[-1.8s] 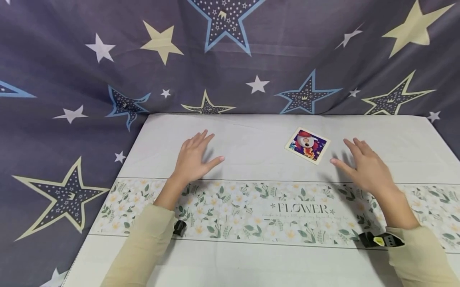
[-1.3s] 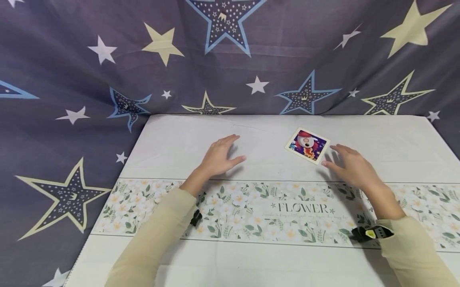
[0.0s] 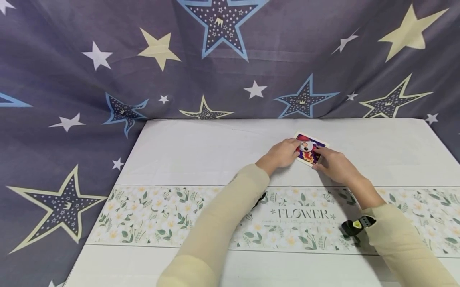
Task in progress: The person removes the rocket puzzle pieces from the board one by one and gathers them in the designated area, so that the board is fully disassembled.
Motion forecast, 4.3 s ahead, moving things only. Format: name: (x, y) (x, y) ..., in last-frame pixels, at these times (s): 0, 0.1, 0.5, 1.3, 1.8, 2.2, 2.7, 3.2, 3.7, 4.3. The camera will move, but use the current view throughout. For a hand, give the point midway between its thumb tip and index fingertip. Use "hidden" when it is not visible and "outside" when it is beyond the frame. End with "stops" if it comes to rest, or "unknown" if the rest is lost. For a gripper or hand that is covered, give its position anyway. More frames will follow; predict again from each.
square wooden puzzle board: (309, 151) (309, 151) (306, 151) (288, 156) (277, 159) (270, 162) (266, 169) (264, 175) (264, 181) (266, 184)
red and purple corner puzzle piece: (303, 139) (303, 139) (300, 140) (281, 145) (269, 148) (262, 152) (257, 159) (255, 165) (255, 171) (255, 174)
purple, red and white edge puzzle piece: (312, 143) (312, 143) (309, 143) (291, 148) (278, 150) (271, 154) (266, 159) (265, 165) (264, 171) (265, 175)
purple corner puzzle piece: (321, 146) (321, 146) (319, 146) (300, 149) (288, 151) (280, 154) (276, 160) (274, 165) (274, 171) (275, 174)
left hand: (295, 146) (295, 147) (293, 150) (274, 156) (263, 162) (257, 167) (252, 174) (251, 182) (251, 189) (251, 193)
right hand: (308, 157) (308, 157) (305, 159) (291, 163) (280, 165) (274, 169) (271, 175) (270, 182) (271, 188) (272, 192)

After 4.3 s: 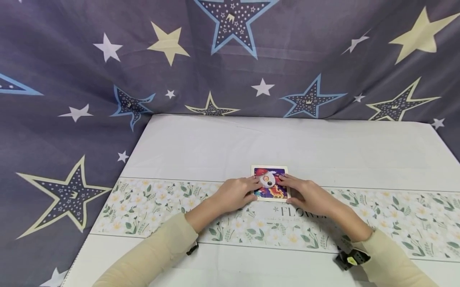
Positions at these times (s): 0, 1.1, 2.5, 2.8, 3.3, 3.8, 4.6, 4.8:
left hand: (256, 190) (256, 182) (257, 173) (256, 173) (255, 173) (253, 169) stops
right hand: (277, 191) (266, 190) stops

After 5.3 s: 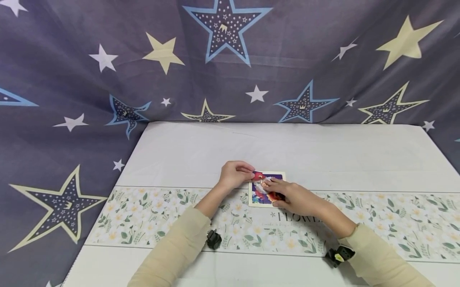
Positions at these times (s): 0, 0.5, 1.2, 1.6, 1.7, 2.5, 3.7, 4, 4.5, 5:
red and purple corner puzzle piece: (257, 176) (241, 173) (208, 166) (204, 171) stops
left hand: (249, 172) (233, 169) (200, 162) (196, 166) (196, 167) (193, 167) (241, 164) (255, 173) (259, 176) (260, 174)

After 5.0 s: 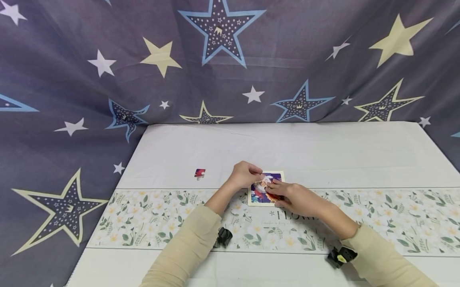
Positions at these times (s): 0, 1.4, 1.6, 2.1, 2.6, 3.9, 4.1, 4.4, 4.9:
purple, red and white edge puzzle piece: (267, 177) (267, 176) (267, 176) (268, 177) (267, 176) (233, 179) (224, 176) (219, 174) (218, 174)
left hand: (258, 173) (259, 173) (259, 173) (259, 173) (258, 173) (225, 174) (216, 172) (211, 171) (210, 171)

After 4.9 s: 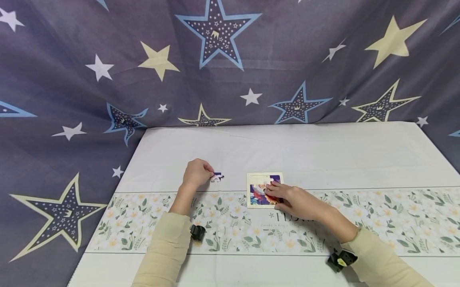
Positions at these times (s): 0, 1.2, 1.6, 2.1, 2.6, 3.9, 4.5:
left hand: (209, 173) (234, 170) (247, 174) (260, 179) (268, 181) (265, 175) (267, 175)

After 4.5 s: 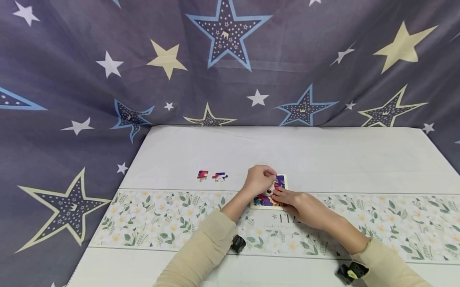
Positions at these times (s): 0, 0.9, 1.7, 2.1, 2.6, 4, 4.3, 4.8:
purple corner puzzle piece: (280, 180) (281, 181) (278, 180) (276, 177) (266, 177) (236, 177) stops
left hand: (271, 176) (272, 176) (269, 176) (267, 174) (257, 173) (229, 171) stops

